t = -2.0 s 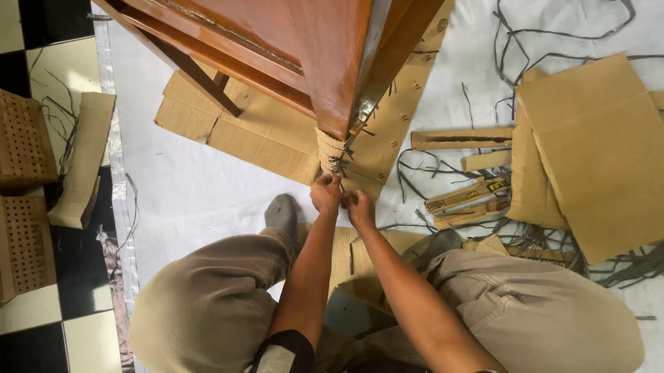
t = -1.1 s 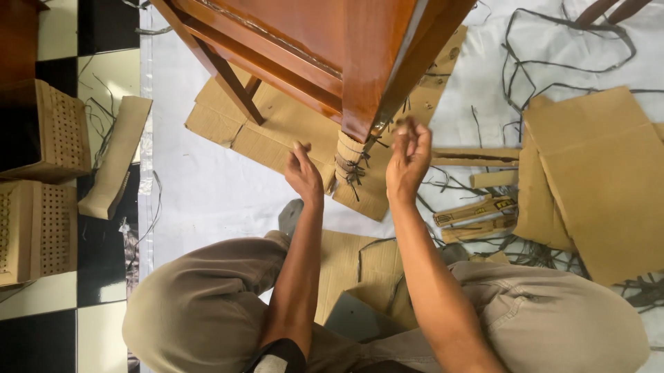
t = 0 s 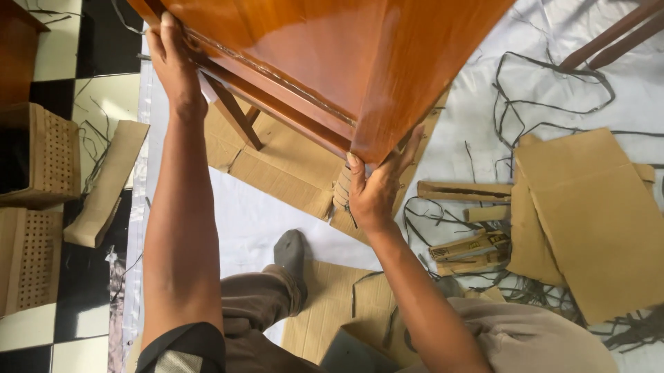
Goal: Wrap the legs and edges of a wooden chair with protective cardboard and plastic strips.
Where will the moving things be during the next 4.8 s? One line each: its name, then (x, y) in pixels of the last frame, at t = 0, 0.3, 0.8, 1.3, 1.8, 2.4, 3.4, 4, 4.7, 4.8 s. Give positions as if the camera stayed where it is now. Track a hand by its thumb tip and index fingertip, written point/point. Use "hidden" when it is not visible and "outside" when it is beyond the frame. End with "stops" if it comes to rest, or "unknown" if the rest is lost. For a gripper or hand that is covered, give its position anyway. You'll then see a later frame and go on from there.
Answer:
wooden chair: (322, 67) (311, 56) (304, 51) (332, 50) (340, 50) (350, 52) (324, 73) (337, 65) (313, 69) (313, 69)
flattened cardboard box mat: (299, 166) (298, 153) (308, 146) (322, 151) (325, 148) (321, 143) (290, 201) (294, 191) (311, 197) (311, 197)
left hand: (164, 23)/(179, 35) (159, 13)/(174, 27) (162, 52)/(189, 56) (215, 89)/(207, 79) (243, 116)/(217, 106) (267, 132)/(264, 134) (346, 213)/(346, 201) (393, 210)/(390, 184) (393, 226)/(391, 214) (394, 240)/(394, 235)
right hand: (351, 157)/(381, 134) (354, 126)/(387, 99) (385, 107)/(416, 68) (433, 88)/(452, 60) (431, 109)/(475, 82) (436, 115)/(478, 72) (404, 151)/(441, 123) (447, 114)/(466, 91) (430, 206)/(422, 201) (423, 234)/(420, 232)

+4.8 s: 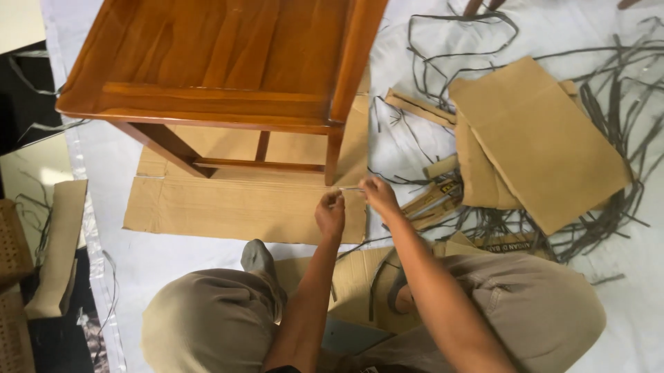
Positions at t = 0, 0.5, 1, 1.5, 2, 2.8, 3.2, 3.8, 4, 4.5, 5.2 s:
large flat cardboard sheet: (539, 142) (539, 142) (539, 142) (539, 142) (539, 142) (539, 142) (519, 160) (569, 155) (579, 167) (583, 206) (644, 282)
creased cardboard sheet with curled edge: (477, 166) (477, 166) (477, 166) (477, 166) (477, 166) (477, 166) (467, 198) (518, 179) (527, 176) (532, 186) (531, 226)
left hand: (340, 197)/(339, 194) (352, 236)/(352, 234) (360, 238)/(360, 236) (382, 239)/(383, 238) (393, 244)/(392, 243) (439, 202)/(437, 192) (460, 178)/(446, 168) (523, 205)/(517, 190) (543, 221)/(542, 204) (541, 229)/(535, 207) (540, 242)/(520, 231)
right hand: (361, 182)/(360, 183) (385, 231)/(386, 224) (397, 235)/(404, 227) (398, 239)/(398, 238) (435, 266)/(441, 267) (513, 226)/(520, 222) (512, 239)/(529, 260) (596, 244)/(592, 249) (589, 261)/(583, 267) (558, 281)/(558, 273) (547, 326)/(553, 317)

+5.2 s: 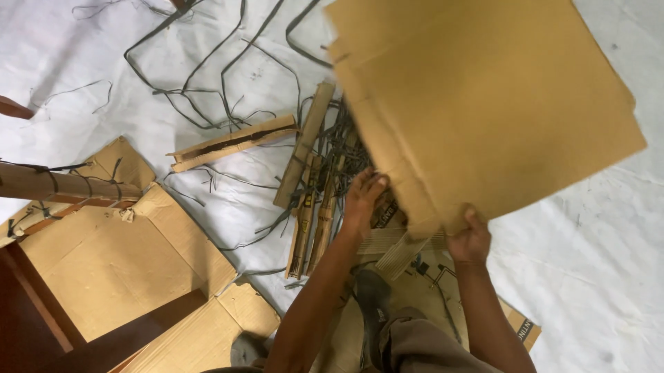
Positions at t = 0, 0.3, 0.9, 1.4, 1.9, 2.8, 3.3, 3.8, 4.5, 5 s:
large flat cardboard sheet: (498, 104) (546, 143) (495, 163) stops
creased cardboard sheet with curled edge: (386, 140) (467, 144) (439, 159) (401, 185) stops
plain cardboard strip: (304, 145) (304, 145) (296, 149) (270, 158) (184, 253) outside outside outside (136, 356) (132, 357)
folded printed cardboard strip: (303, 218) (303, 218) (303, 218) (303, 218) (303, 218) (303, 218) (303, 218) (303, 218) (303, 218) (278, 232)
left hand: (383, 180)/(370, 172) (328, 200)/(329, 195) (291, 206)/(285, 204) (228, 219)/(224, 219) (195, 318)/(189, 317) outside (132, 362)/outside (121, 354)/(109, 363) (200, 334)/(181, 346) (285, 320)/(274, 309)
right hand: (472, 213)/(471, 198) (514, 216)/(510, 207) (427, 238)/(428, 239) (349, 217)/(346, 214) (193, 240)/(190, 217) outside/(120, 347) outside/(92, 372) (201, 354)/(215, 333) (283, 311)/(290, 301) (268, 308)/(256, 280)

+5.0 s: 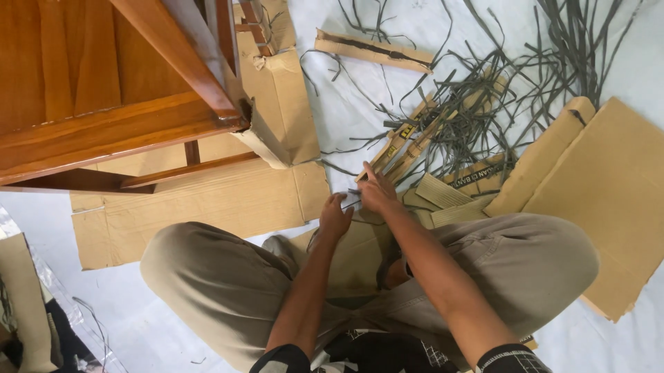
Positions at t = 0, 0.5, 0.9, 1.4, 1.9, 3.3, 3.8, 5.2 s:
plain cardboard strip: (262, 145) (262, 145) (262, 145) (262, 145) (262, 145) (262, 145) (262, 145) (268, 128)
folded printed cardboard strip: (396, 140) (396, 145) (379, 133) (417, 149) (428, 140) (461, 193) (464, 202) hidden
folded printed cardboard strip: (417, 148) (417, 148) (417, 148) (393, 174) (405, 142) (448, 191) (454, 194) hidden
dark plastic tying strip: (352, 205) (352, 205) (352, 205) (352, 205) (352, 205) (352, 205) (363, 200) (188, 121)
left hand: (351, 210)/(346, 197) (349, 211)/(346, 202) (349, 209)/(348, 201) (367, 213)/(370, 203) (378, 188)/(375, 181) (355, 204)/(350, 186) (351, 197)/(354, 188) (282, 138)/(263, 128)
right hand: (359, 187)/(360, 162) (366, 180)/(373, 186) (375, 176)/(382, 175) (385, 189)/(399, 194) (386, 183)/(380, 181) (434, 202)/(458, 216) (373, 190)/(376, 187) (253, 138)/(257, 113)

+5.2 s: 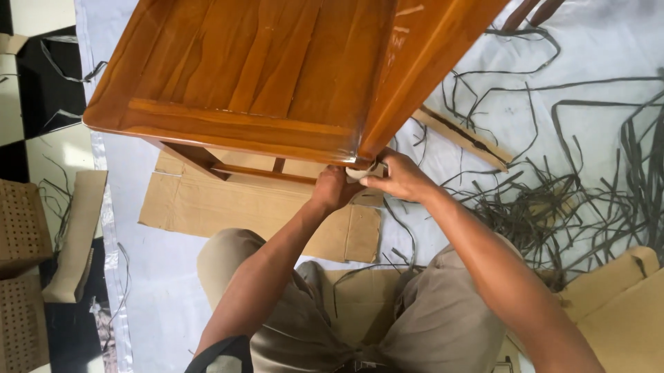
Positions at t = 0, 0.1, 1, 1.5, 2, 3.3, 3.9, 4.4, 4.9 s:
dark plastic tying strip: (371, 170) (370, 170) (354, 168) (346, 170) (362, 176) (362, 199) (361, 188) (369, 197) (364, 190)
left hand: (371, 187)/(352, 170) (367, 187)/(352, 171) (337, 181)/(335, 171) (339, 171)/(340, 173) (347, 174)/(351, 177) (362, 184)/(362, 190) (368, 194)/(369, 195) (370, 204)/(371, 195) (368, 202)/(366, 196)
right hand: (362, 183)/(369, 162) (358, 181)/(366, 157) (352, 181)/(369, 161) (356, 175)/(376, 147) (364, 177)/(380, 174) (371, 204)/(369, 206) (366, 188)/(365, 186) (363, 186)/(362, 186) (369, 188)/(364, 189)

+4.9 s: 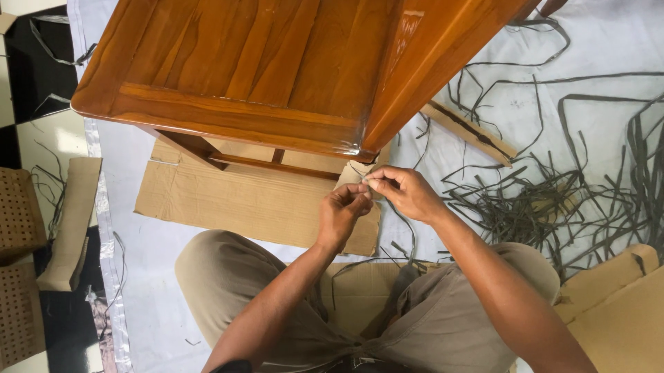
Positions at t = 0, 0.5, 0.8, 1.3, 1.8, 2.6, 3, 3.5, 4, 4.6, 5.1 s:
dark plastic tying strip: (365, 184) (361, 182) (358, 182) (361, 179) (363, 177) (362, 179) (362, 175) (363, 172) (361, 167) (361, 172) (366, 179)
left hand: (369, 197)/(367, 191) (364, 189)/(364, 196) (347, 175)/(357, 181) (345, 170)/(356, 179) (355, 182)/(359, 180) (362, 198)/(358, 197) (346, 191)/(346, 192) (342, 193)/(342, 192) (349, 193)/(351, 189) (358, 192)/(361, 188) (360, 182)/(364, 180)
right hand: (370, 183)/(366, 183) (372, 186)/(370, 189) (368, 184)/(367, 185) (368, 183)/(369, 182) (370, 183)/(367, 180) (374, 183)/(373, 180) (381, 171)/(381, 169) (383, 163)/(385, 162) (381, 162)/(382, 161) (372, 181)/(365, 175) (375, 182)/(370, 179)

